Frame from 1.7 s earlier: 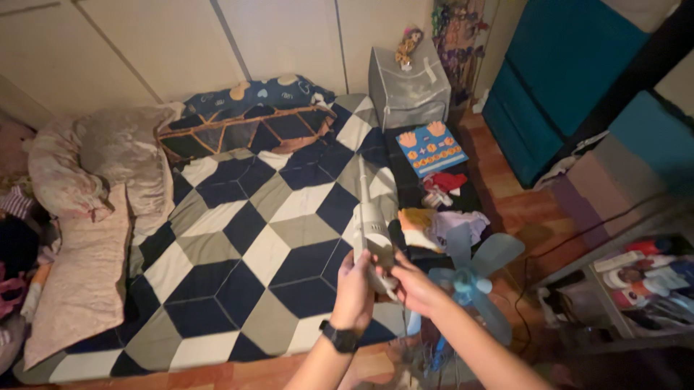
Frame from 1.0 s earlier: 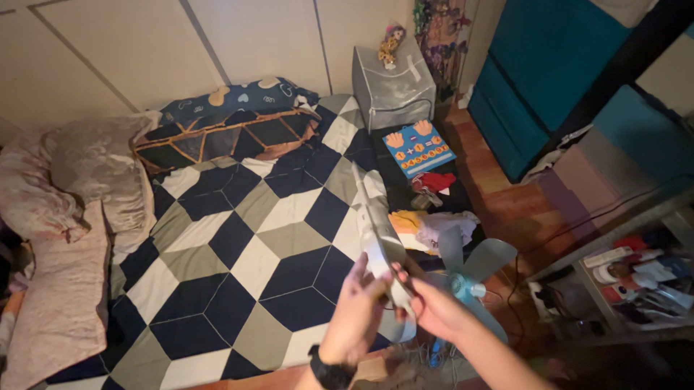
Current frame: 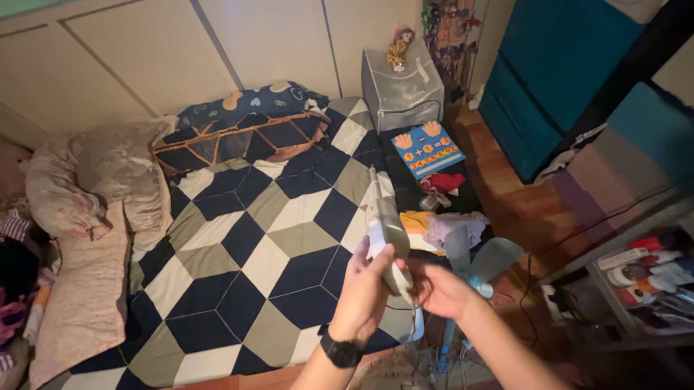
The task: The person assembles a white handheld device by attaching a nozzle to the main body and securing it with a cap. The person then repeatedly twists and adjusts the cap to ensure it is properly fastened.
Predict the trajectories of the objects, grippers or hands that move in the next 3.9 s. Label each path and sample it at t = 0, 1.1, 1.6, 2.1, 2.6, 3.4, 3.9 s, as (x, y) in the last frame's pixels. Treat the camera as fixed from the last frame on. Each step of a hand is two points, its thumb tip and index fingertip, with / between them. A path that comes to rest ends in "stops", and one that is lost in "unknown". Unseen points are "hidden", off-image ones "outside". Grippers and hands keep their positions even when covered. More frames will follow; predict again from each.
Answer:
white handheld vacuum cleaner: (385, 230) (389, 208) (384, 213) (382, 201) (374, 212) (368, 205) (379, 222)
left hand: (390, 249)/(382, 229) (386, 237)/(389, 230) (377, 235)/(363, 222) (375, 219)/(358, 213) (367, 234)/(363, 225) (358, 227)/(364, 224) (374, 255)/(381, 242)
right hand: (411, 260)/(399, 265) (413, 242)/(400, 233) (396, 250)/(384, 248) (399, 231)/(389, 222) (389, 245)/(376, 245) (379, 234)/(371, 232) (401, 260)/(386, 253)

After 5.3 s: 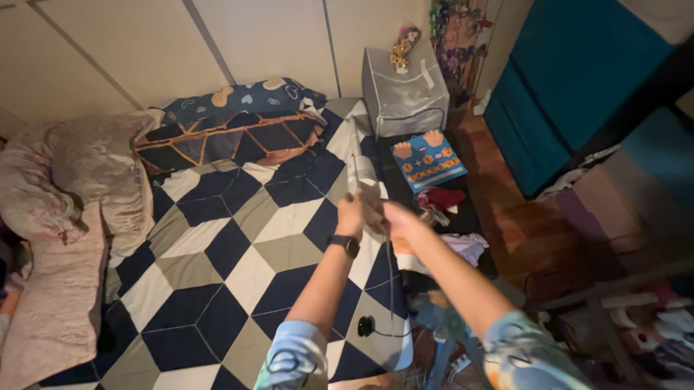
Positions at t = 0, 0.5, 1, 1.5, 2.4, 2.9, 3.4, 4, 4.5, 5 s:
white handheld vacuum cleaner: (363, 180) (375, 191) (351, 165) (354, 169) (356, 214) (351, 249) (331, 285) (346, 321) (342, 340) (348, 389)
left hand: (359, 192)/(364, 200) (382, 213)/(371, 210) (352, 187)/(349, 187) (347, 189)/(350, 189) (360, 241)/(352, 236) (350, 280)/(343, 273) (332, 325)/(328, 311) (337, 368)/(333, 350) outside/(325, 374) outside
right hand: (371, 202)/(367, 208) (391, 218)/(378, 222) (361, 199)/(362, 185) (357, 201)/(363, 187) (365, 243)/(365, 237) (358, 285)/(364, 272) (345, 317)/(340, 309) (348, 359)/(359, 341) (365, 377)/(336, 374) outside

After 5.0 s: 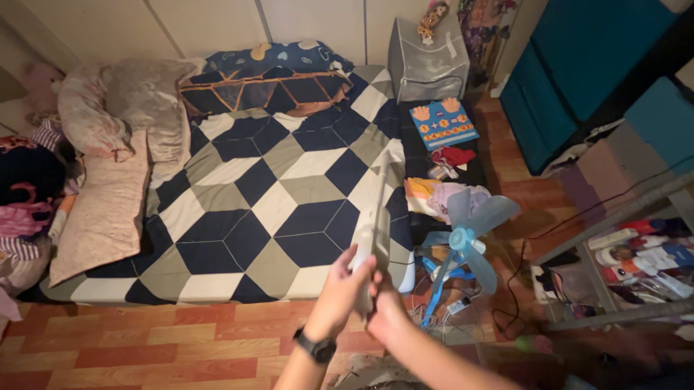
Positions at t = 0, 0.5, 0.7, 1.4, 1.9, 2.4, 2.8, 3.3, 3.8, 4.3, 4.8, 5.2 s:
white handheld vacuum cleaner: (372, 233) (390, 188) (390, 200) (396, 171) (389, 188) (382, 177) (386, 175) (381, 174) (372, 162) (364, 180) (365, 150) (365, 176)
left hand: (371, 264)/(360, 247) (392, 217)/(375, 200) (392, 227)/(376, 201) (394, 194)/(387, 179) (383, 201)/(380, 182) (375, 197)/(368, 179) (392, 206)/(387, 188) (380, 195)/(379, 181) (377, 191)/(377, 181) (360, 206)/(346, 187) (366, 165)/(356, 156) (349, 184)/(359, 180)
right hand: (380, 267)/(379, 280) (403, 221)/(392, 222) (412, 248)/(404, 251) (402, 207)/(394, 206) (397, 221)/(388, 216) (388, 207)/(379, 207) (401, 212)/(393, 212) (398, 212)/(384, 209) (387, 195)/(380, 190) (376, 226)/(365, 209) (378, 178)/(371, 173) (387, 218)/(371, 200)

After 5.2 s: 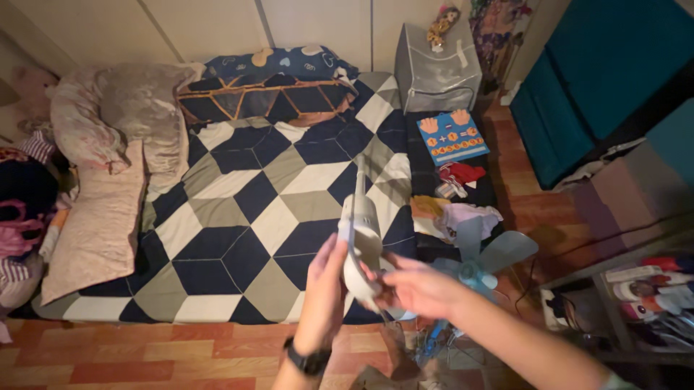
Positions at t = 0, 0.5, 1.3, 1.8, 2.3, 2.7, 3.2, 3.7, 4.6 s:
white handheld vacuum cleaner: (360, 226) (359, 185) (352, 202) (350, 224) (344, 189) (339, 212) (327, 189) (327, 229) (318, 226)
left hand: (341, 243)/(353, 233) (362, 212)/(355, 204) (350, 226)/(356, 220) (353, 255)/(354, 237) (349, 210)/(354, 207) (348, 246)/(340, 228) (335, 217)/(338, 210) (343, 273)/(335, 251) (339, 260)/(323, 244)
right hand: (385, 277)/(367, 250) (382, 223)/(378, 211) (373, 230)/(367, 224) (388, 264)/(371, 250) (365, 211)/(358, 210) (372, 248)/(356, 233) (349, 216)/(337, 208) (370, 272)/(360, 250) (357, 265)/(344, 250)

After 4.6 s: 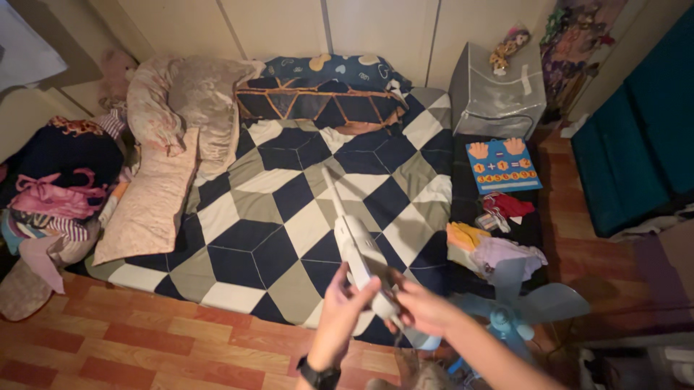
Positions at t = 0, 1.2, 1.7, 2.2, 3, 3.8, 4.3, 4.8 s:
white handheld vacuum cleaner: (357, 242) (341, 211) (327, 167) (332, 199) (332, 198) (314, 176) (308, 174) (304, 169)
left hand: (374, 282)/(358, 261) (355, 239)/(354, 230) (336, 184)/(331, 180) (342, 222)/(346, 218) (352, 227)/(340, 214) (328, 200)/(320, 196) (322, 191)/(314, 188) (310, 187)/(312, 187)
right hand: (388, 288)/(378, 270) (374, 246)/(362, 232) (344, 185)/(337, 185) (361, 229)/(352, 218) (365, 227)/(356, 216) (343, 201)/(333, 191) (335, 195)/(323, 189) (327, 193)/(315, 190)

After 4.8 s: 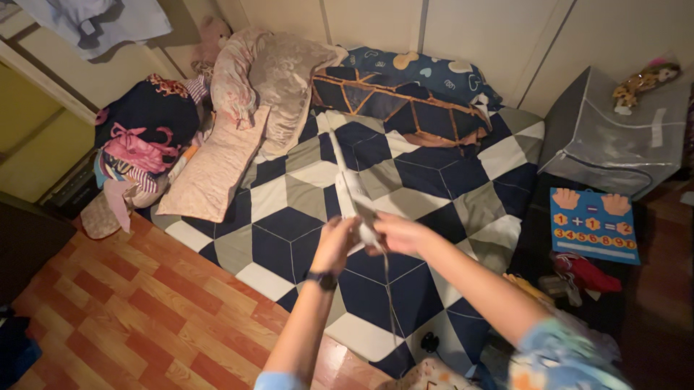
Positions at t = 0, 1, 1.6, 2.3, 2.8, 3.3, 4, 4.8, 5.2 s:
white handheld vacuum cleaner: (352, 195) (346, 204) (329, 191) (347, 218) (333, 198) (310, 232) (348, 255) (270, 282) (284, 264)
left hand: (353, 220)/(356, 216) (346, 222)/(364, 225) (335, 212)/(334, 213) (355, 249)/(362, 247) (338, 222)/(332, 216) (300, 266)/(311, 270) (350, 290)/(344, 284) (275, 309)/(281, 311) (279, 291)/(285, 295)
right hand: (371, 227)/(359, 219) (370, 235)/(364, 242) (340, 218)/(334, 219) (370, 247)/(362, 234) (349, 225)/(342, 220) (328, 275)/(322, 256) (366, 288)/(365, 283) (299, 297)/(293, 294) (297, 295)/(301, 271)

